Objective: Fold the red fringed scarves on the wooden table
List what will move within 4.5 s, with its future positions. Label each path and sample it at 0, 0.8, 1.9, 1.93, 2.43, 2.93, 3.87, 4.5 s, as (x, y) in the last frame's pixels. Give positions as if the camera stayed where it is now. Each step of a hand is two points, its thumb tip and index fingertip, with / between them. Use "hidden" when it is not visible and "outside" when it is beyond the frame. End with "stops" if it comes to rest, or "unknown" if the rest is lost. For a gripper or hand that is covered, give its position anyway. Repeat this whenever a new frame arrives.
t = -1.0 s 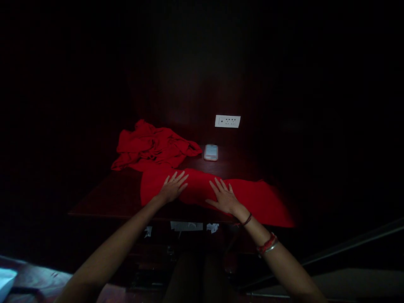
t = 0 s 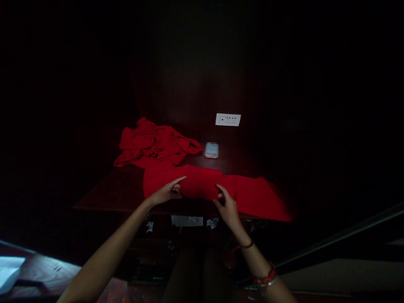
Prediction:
left hand: (182, 197)/(186, 177) (194, 184)/(198, 174) (194, 185)/(192, 171) (194, 186)/(191, 172) (191, 163)/(188, 164) unknown
right hand: (216, 199)/(217, 185) (200, 192)/(201, 180) (201, 190)/(205, 173) (201, 191)/(206, 174) (217, 173)/(222, 168) (223, 176)/(219, 173) (208, 172)/(213, 161) (185, 170)/(184, 160)

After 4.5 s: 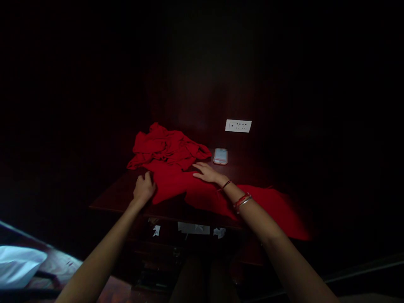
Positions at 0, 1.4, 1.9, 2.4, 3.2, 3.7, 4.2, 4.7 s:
left hand: (156, 182)/(152, 174) (162, 177)/(160, 174) (160, 175)/(153, 169) (165, 174)/(164, 173) (168, 168)/(171, 167) (160, 164)/(159, 157) (163, 185)/(155, 176) (158, 176)/(158, 174)
right hand: (194, 176)/(193, 165) (189, 181)/(180, 177) (185, 188)/(177, 184) (187, 173)/(183, 172) (180, 169)/(177, 165) (185, 170)/(185, 158) (189, 181)/(188, 172) (209, 182)/(208, 176)

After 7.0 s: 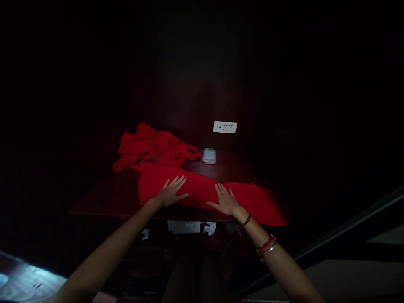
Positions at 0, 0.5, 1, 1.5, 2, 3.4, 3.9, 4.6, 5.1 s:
folded red fringed scarf: (207, 192) (207, 193) (206, 195) (210, 191) (243, 175) (247, 202) (245, 197) (248, 196) (250, 196)
right hand: (206, 202)/(214, 184) (203, 179)/(207, 177) (196, 180)/(198, 171) (205, 172)/(203, 170) (254, 163)/(254, 163) (266, 208)/(272, 212) (258, 185)/(257, 186) (265, 185)/(265, 180) (268, 183)/(269, 179)

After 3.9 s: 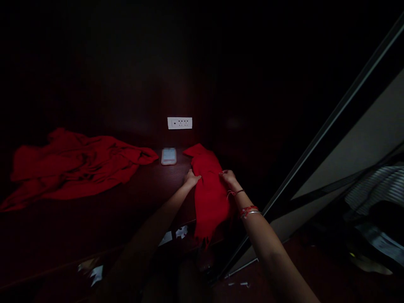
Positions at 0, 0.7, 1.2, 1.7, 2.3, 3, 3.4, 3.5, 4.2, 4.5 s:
left hand: (200, 177)/(195, 171) (202, 176)/(198, 170) (201, 172)/(197, 167) (201, 172)/(196, 164) (201, 177)/(201, 172) (204, 177)/(201, 168) (192, 154)/(192, 156) (191, 151)/(190, 153) (200, 155)/(193, 152) (197, 158)/(195, 155)
right hand: (220, 175)/(219, 176) (226, 173)/(225, 168) (228, 171)/(228, 166) (222, 166)/(223, 163) (224, 172)/(222, 169) (208, 167)/(210, 162) (212, 153)/(215, 151) (212, 149)/(211, 149) (208, 152)/(206, 150) (205, 153)/(204, 152)

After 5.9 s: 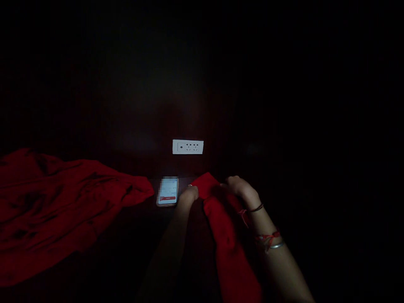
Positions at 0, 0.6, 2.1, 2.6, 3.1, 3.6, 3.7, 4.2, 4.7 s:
folded red fringed scarf: (227, 234) (233, 238) (242, 252) (246, 254) (236, 239) (236, 238) (235, 237) (237, 237) (238, 236)
right hand: (219, 187)/(224, 187) (207, 216)/(218, 197) (232, 263)/(236, 235) (231, 257)/(233, 234) (217, 216)/(225, 199) (216, 217)/(224, 200) (217, 218)/(224, 201) (220, 248)/(224, 226) (216, 271)/(219, 242)

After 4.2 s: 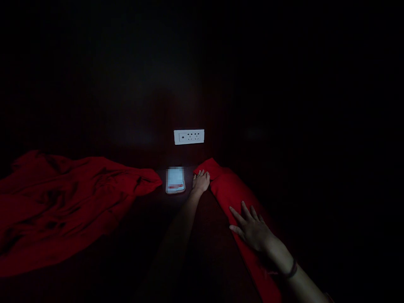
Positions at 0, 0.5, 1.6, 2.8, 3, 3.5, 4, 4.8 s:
folded red fringed scarf: (242, 215) (244, 214) (245, 219) (245, 223) stops
left hand: (208, 175)/(209, 172) (212, 184)/(215, 182) (227, 198)/(230, 186) (227, 233)/(233, 219) (230, 235)/(236, 219) (230, 236)/(234, 220) unknown
right hand: (228, 224)/(230, 206) (226, 242)/(226, 219) (242, 226)/(244, 210) (246, 225)/(248, 210) (249, 219)/(252, 206) (245, 217)/(251, 205) (245, 225)/(248, 210) (250, 226)/(249, 211)

